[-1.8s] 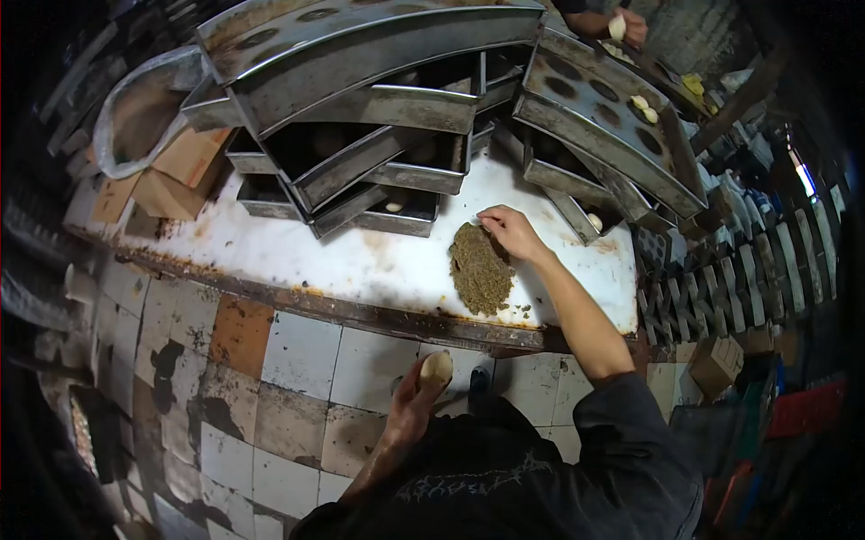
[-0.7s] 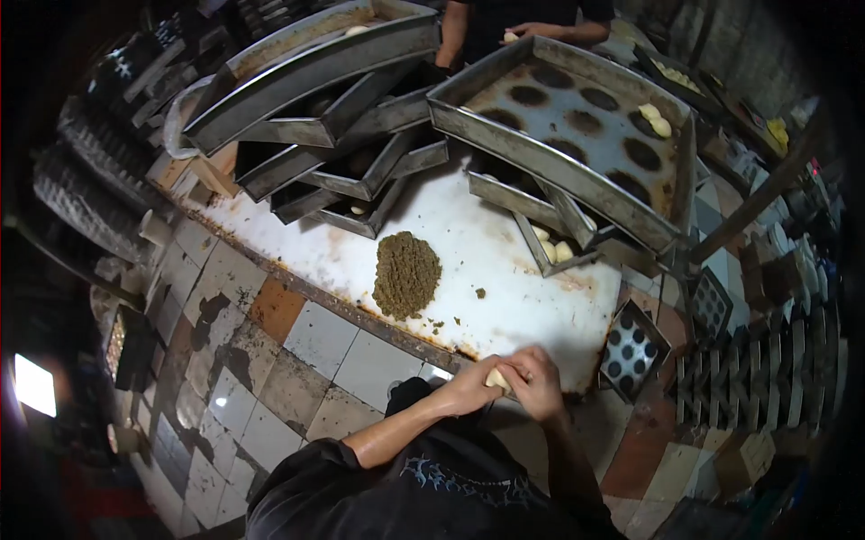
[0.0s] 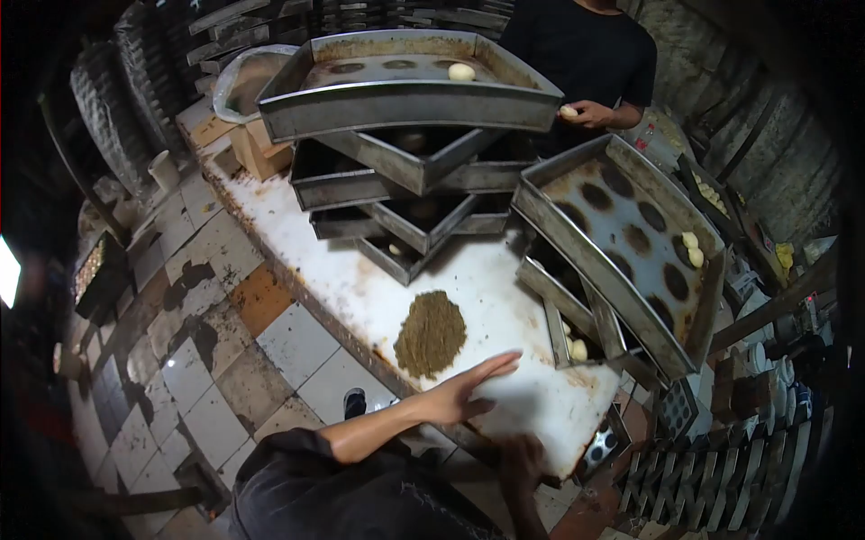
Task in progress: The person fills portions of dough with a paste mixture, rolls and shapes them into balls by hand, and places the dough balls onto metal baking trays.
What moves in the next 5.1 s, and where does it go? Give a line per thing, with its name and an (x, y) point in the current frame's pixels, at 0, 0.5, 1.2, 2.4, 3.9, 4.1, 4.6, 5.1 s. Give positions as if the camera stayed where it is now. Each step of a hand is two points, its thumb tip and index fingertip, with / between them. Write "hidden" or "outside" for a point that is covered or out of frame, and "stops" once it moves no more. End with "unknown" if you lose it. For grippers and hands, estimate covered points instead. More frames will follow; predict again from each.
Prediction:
pale dough ball: hidden hidden outside hidden hidden hidden (411, 88) (411, 88)
pale dough ball: (691, 242) (691, 242) (691, 242) (735, 205) (377, 439) (400, 438) (419, 356) (414, 366)
left hand: (487, 406)/(516, 351) (380, 365)/(415, 358) (316, 316)/(342, 310) (455, 428)/(474, 402) (360, 438)/(383, 415) (384, 452)/(401, 419) (407, 358)/(422, 341) (414, 384)/(437, 378)
right hand: (508, 443)/(516, 435) (524, 420)/(525, 424) outside (759, 187)/(756, 187) (449, 341)/(451, 339) (458, 308)/(458, 307) (438, 360)/(441, 340) (446, 355)/(450, 346)

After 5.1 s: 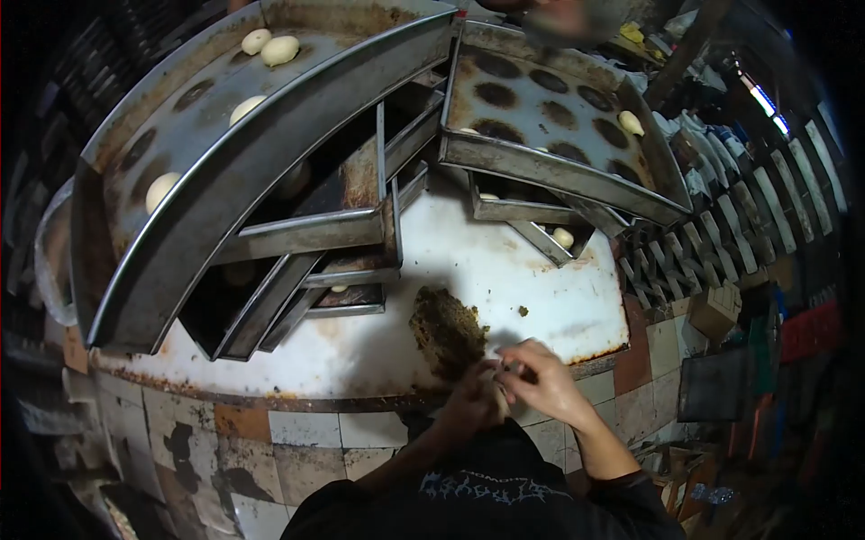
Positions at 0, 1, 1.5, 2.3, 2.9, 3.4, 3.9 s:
pale dough ball: (497, 391) hidden hidden hidden (343, 62) stops
pale dough ball: hidden hidden hidden hidden hidden (666, 187) (605, 183)
metal baking tray with dark round marks: (554, 119) (554, 119) (554, 119) (554, 119) (561, 114) (546, 100) (560, 92)
left hand: (492, 394)/(503, 371) (572, 378)/(563, 347) (564, 345)/(567, 326) (311, 402)/(315, 385) (408, 376)/(412, 360) (593, 148)/(592, 132) (624, 282)/(621, 264)
right hand: (515, 358)/(514, 350) (588, 307)/(589, 303) (579, 297)/(583, 298) outside (684, 195)/(692, 196) (684, 204)/(686, 203) (599, 184)/(601, 171)

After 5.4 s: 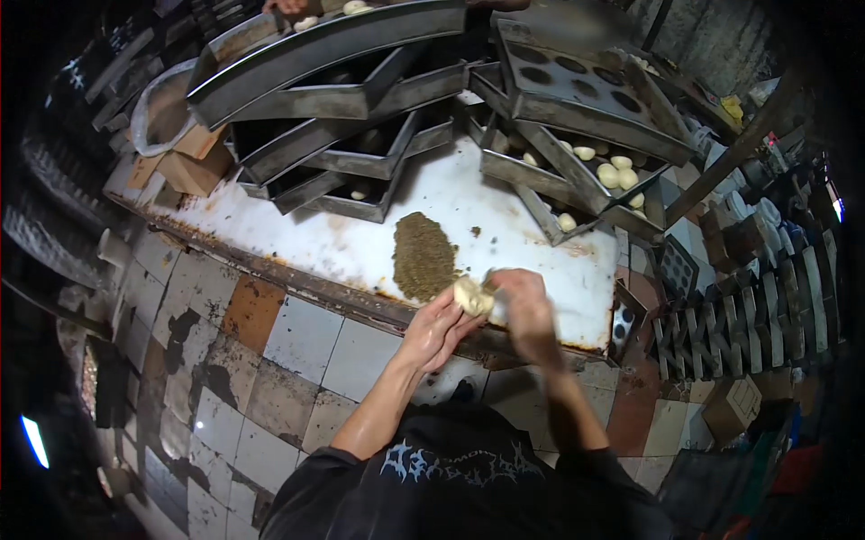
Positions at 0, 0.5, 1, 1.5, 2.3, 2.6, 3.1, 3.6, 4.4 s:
pale dough ball: (472, 297) (518, 310) hidden hidden hidden (312, 33) stops
pale dough ball: hidden hidden hidden hidden hidden hidden (605, 176) (543, 217) (396, 312)
left hand: (459, 299)/(471, 277) (518, 307)/(513, 282) (479, 266)/(489, 212) (336, 281)/(361, 271) (283, 273)/(300, 258) (342, 274)/(359, 260) (499, 293)/(512, 280) (446, 318)/(455, 299) (371, 318)/(386, 292)
right hand: (504, 292)/(498, 269) (523, 315)/(522, 304) (488, 296)/(493, 290) (497, 298)/(502, 299) outside outside (608, 168)/(612, 158) (458, 302)/(459, 298) (419, 280)/(408, 277)

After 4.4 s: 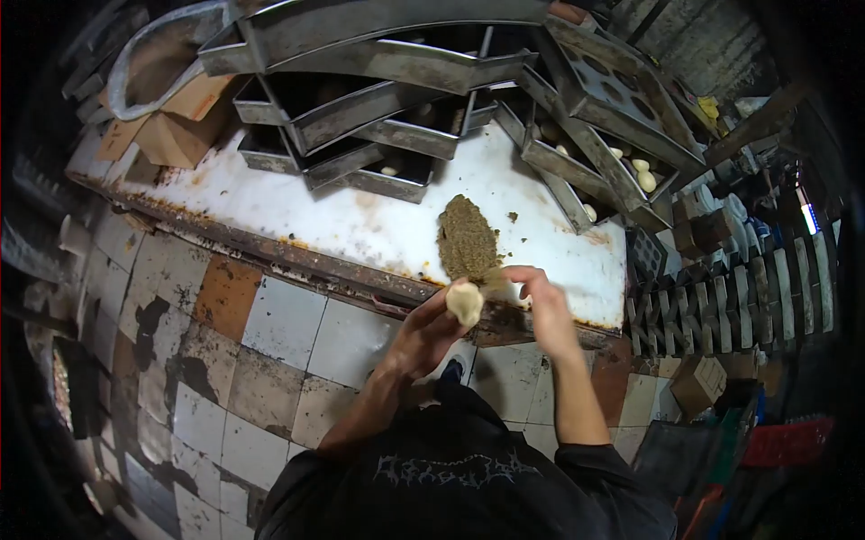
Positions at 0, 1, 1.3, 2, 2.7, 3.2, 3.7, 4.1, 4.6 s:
pale dough ball: (465, 302) hidden hidden hidden outside outside outside hidden hidden
metal baking tray with dark round marks: (619, 94) (619, 94) (619, 94) (619, 94) (619, 94) (623, 94) outside outside outside
left hand: (459, 312)/(465, 282) (582, 261)/(597, 210) (449, 289)/(478, 254) (355, 262)/(381, 228) (461, 277)/(480, 246) (657, 127)/(640, 109) unknown
right hand: (530, 274)/(503, 269) (538, 271)/(539, 269) (579, 246)/(578, 254) unknown

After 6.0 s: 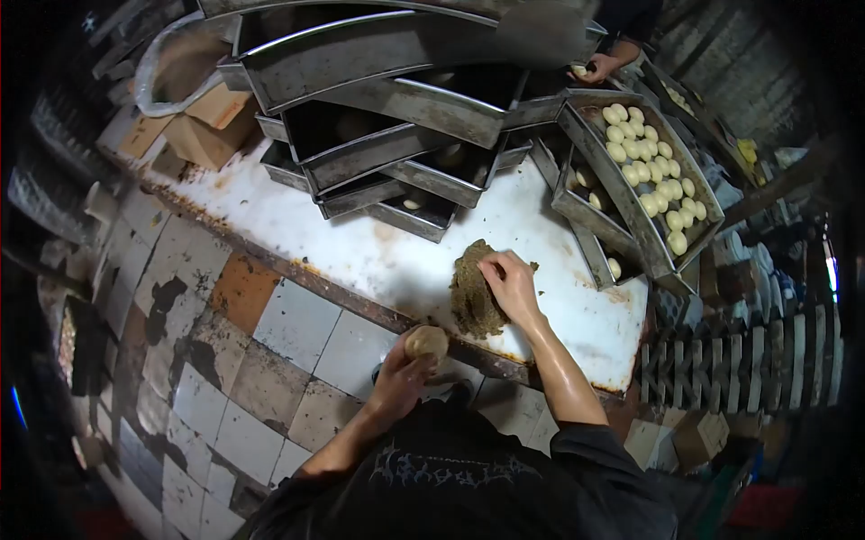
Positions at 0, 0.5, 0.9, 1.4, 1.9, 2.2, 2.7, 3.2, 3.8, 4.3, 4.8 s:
pale dough ball: (427, 346) (477, 328) (556, 350) (596, 319) (673, 244) (740, 153) outside stops
pale dough ball: hidden hidden hidden hidden hidden hidden hidden (669, 220) (534, 378) (450, 325) (509, 303)
left hand: (428, 351)/(431, 325) (486, 330)/(493, 314) (574, 350)/(569, 321) (588, 324)/(597, 287) (439, 311)/(459, 296) (368, 237)/(406, 247) (403, 289)/(439, 278) (567, 349)/(580, 330) (541, 395)/(544, 357) (442, 332)/(458, 303) (521, 307)/(524, 284)
right hand: (487, 264)/(488, 259) (492, 354)/(495, 329) (573, 376)/(574, 360) (566, 349)/(565, 340) (564, 359)/(571, 353) (707, 103)/(699, 90) outside (673, 227)/(679, 221) (506, 250)/(502, 243) (524, 311)/(520, 309) (547, 333)/(551, 309)

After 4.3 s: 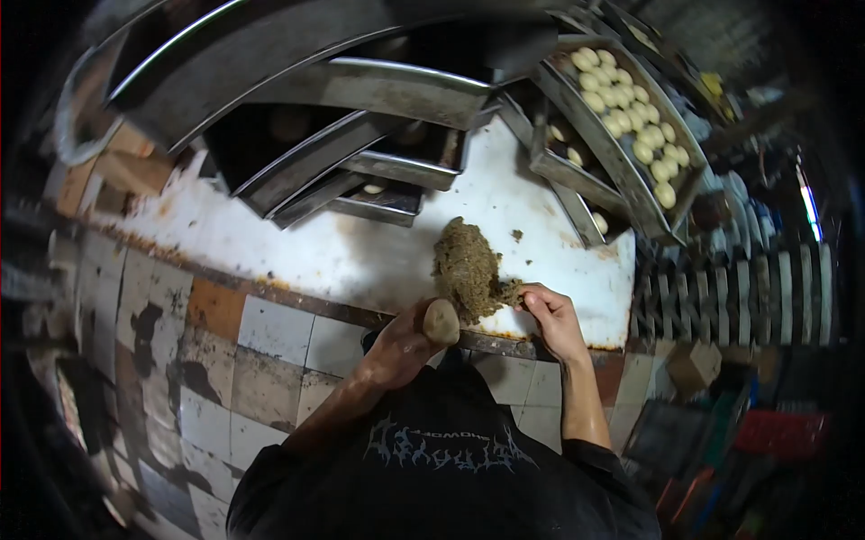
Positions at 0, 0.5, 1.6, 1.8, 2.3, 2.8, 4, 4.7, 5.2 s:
pale dough ball: (441, 321) (501, 288) (600, 282) (631, 243) hidden outside hidden hidden hidden
pale dough ball: hidden hidden hidden hidden hidden hidden (432, 373) (563, 334) (585, 296)
left hand: (436, 337)/(447, 300) (517, 297)/(514, 266) (479, 342)/(497, 286) (456, 329)/(485, 299) (363, 297)/(400, 280) (419, 347)/(444, 322) (427, 365)/(443, 350) (564, 335)/(561, 294) (577, 302)/(589, 278)
right hand: (520, 297)/(513, 294) (550, 323)/(552, 299) (590, 274)/(593, 277) (556, 300)/(560, 296) unknown

